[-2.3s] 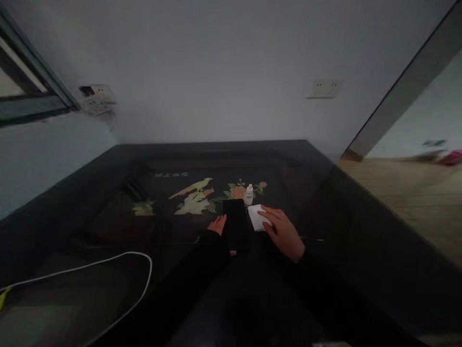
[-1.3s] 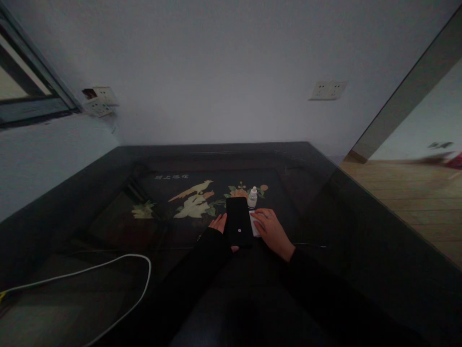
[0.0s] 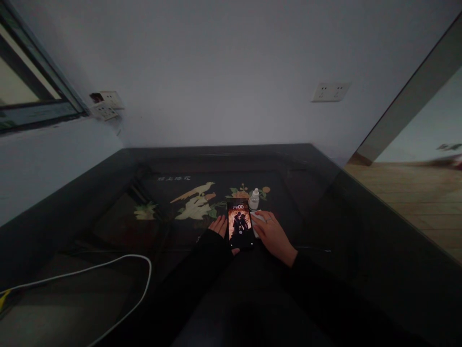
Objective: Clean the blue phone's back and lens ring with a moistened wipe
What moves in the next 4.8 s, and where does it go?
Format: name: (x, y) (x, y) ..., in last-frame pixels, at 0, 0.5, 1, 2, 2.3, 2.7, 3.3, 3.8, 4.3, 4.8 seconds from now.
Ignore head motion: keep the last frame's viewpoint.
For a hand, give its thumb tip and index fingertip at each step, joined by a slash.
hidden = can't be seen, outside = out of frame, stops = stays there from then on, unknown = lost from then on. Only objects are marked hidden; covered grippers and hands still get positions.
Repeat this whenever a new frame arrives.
smartphone: (240, 225) (240, 224) (240, 224) (239, 223) (240, 224) (238, 222) (234, 220) (237, 220) (255, 235) (254, 238)
black phone case: hidden hidden hidden hidden hidden (238, 224) (235, 223) (237, 223) (255, 237) (254, 240)
left hand: (237, 249)/(226, 219) (237, 249)/(226, 219) (236, 249)/(227, 219) (228, 228)/(223, 208) (225, 214)/(224, 204) (231, 216)/(228, 207) (229, 222)/(223, 211) (220, 217)/(224, 208) (228, 229)/(230, 224) (231, 233)/(229, 234)
right hand: (255, 224)/(248, 216) (255, 225)/(248, 216) (254, 226)/(248, 216) (257, 223)/(250, 215) (256, 223)/(250, 218) (250, 227)/(246, 222) (256, 225)/(248, 217) (268, 229)/(262, 227) (278, 220)/(274, 224) (279, 219)/(272, 223)

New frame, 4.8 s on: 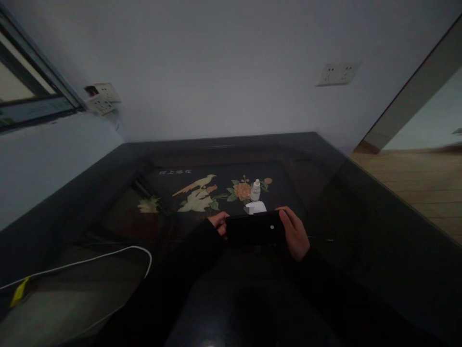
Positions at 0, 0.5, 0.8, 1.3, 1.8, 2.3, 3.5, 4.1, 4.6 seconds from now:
smartphone: (255, 228) (256, 228) (255, 229) (258, 225) (258, 225) (258, 225) (261, 221) (253, 221) (252, 222)
black phone case: (255, 230) (256, 230) (255, 231) (258, 227) (259, 227) (259, 227) (261, 223) (249, 225) (248, 226)
left hand: (232, 224)/(230, 225) (230, 225)/(231, 224) (229, 222)/(233, 226) (229, 218)/(234, 217) (233, 237)/(239, 218) (236, 234)/(238, 217) (233, 227)/(236, 216) (235, 239)/(230, 204) (234, 242)/(230, 208)
right hand: (280, 210)/(273, 214) (283, 209)/(277, 216) (280, 211)/(280, 221) (285, 209)/(282, 218) (286, 209)/(283, 218) (286, 209)/(285, 220) (292, 204)/(286, 212) (277, 208)/(275, 212) (275, 212)/(272, 213)

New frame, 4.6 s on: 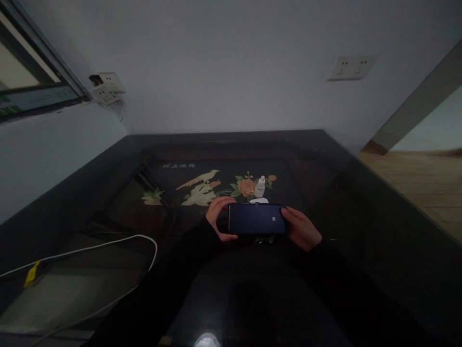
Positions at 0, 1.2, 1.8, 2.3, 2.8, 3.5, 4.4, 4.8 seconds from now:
smartphone: (257, 219) (266, 217) (251, 213) (237, 209) (208, 206) (212, 208) stops
black phone case: (253, 223) (253, 222) (243, 223) (241, 228) (243, 212) (239, 209) (230, 192) (230, 192)
left hand: (238, 237)/(235, 204) (238, 233)/(234, 196) (237, 219)/(224, 196) (223, 205)/(220, 192) (203, 195)/(199, 187) (210, 201)/(204, 192) (234, 196)/(231, 185) (264, 190)/(256, 184)
right hand: (281, 209)/(277, 210) (282, 209)/(280, 209) (276, 218)/(274, 206) (254, 235)/(254, 219) (248, 234)/(250, 234) (253, 230)/(251, 230) (272, 189)/(272, 182) (259, 177)/(264, 180)

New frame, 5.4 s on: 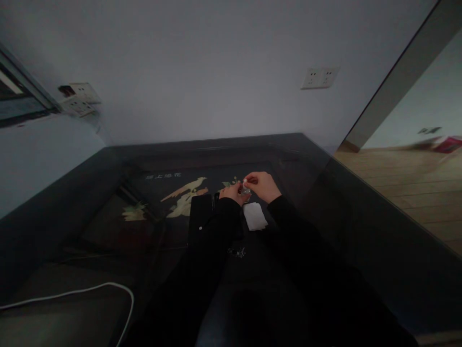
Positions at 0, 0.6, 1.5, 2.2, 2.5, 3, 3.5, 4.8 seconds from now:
white wipe: (255, 216) (255, 216) (255, 216) (255, 216) (255, 216) (255, 216) (255, 216) (243, 225)
white dropper bottle cap: (245, 182) (246, 184) (262, 201) (252, 170) (247, 178) (245, 184) stops
left hand: (249, 195)/(244, 190) (249, 195)/(244, 190) (249, 196)/(244, 191) (249, 196)/(244, 190) (249, 196)/(244, 190) (249, 196)/(244, 191) (250, 197)/(245, 188) (234, 219)/(234, 219)
right hand: (245, 185)/(243, 183) (245, 181)/(245, 183) (262, 198)/(262, 198) (252, 166)/(252, 167) (247, 176)/(246, 175) (241, 183)/(244, 183) (248, 181)/(258, 182) (242, 229)/(240, 223)

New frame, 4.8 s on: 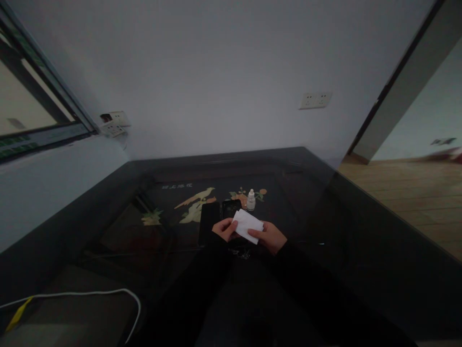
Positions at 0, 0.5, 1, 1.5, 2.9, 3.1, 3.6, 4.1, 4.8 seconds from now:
black phone case: (231, 214) (231, 214) (231, 214) (227, 225) (225, 222) (226, 222) (230, 227) (232, 230) (230, 231)
white wipe: (248, 226) (251, 236) (251, 231) (253, 228) (233, 228) (231, 241) (235, 235) (237, 222) (245, 207)
left hand: (240, 221)/(240, 223) (248, 233)/(242, 227) (227, 224)/(222, 225) (218, 219)/(216, 211) (221, 224)/(226, 215) (219, 223)/(231, 218) (226, 227)/(237, 222) (226, 230)/(242, 227) (227, 231)/(229, 218)
right hand: (247, 230)/(245, 227) (246, 241)/(243, 236) (246, 234)/(249, 233) (249, 231)/(251, 230) (228, 230)/(228, 230) (226, 240)/(226, 240) (230, 235)/(230, 236) (232, 221)/(232, 223) (236, 207)/(238, 203)

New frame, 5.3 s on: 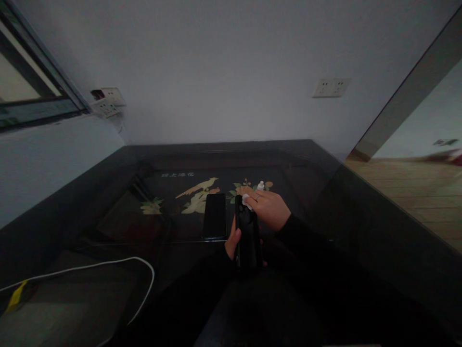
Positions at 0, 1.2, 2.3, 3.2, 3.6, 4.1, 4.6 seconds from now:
white wipe: (248, 200) (255, 197) (255, 218) (258, 234) (249, 251) (246, 256) (247, 232)
left hand: (239, 228)/(242, 215) (242, 233)/(236, 213) (247, 239)/(235, 210) (237, 229)/(231, 209) (231, 221)/(249, 216) unknown
right hand: (249, 203)/(244, 200) (253, 203)/(250, 199) (254, 224)/(252, 224) (258, 241)/(254, 239) (254, 251)/(247, 255) (251, 255)/(244, 259) (246, 236)/(242, 234)

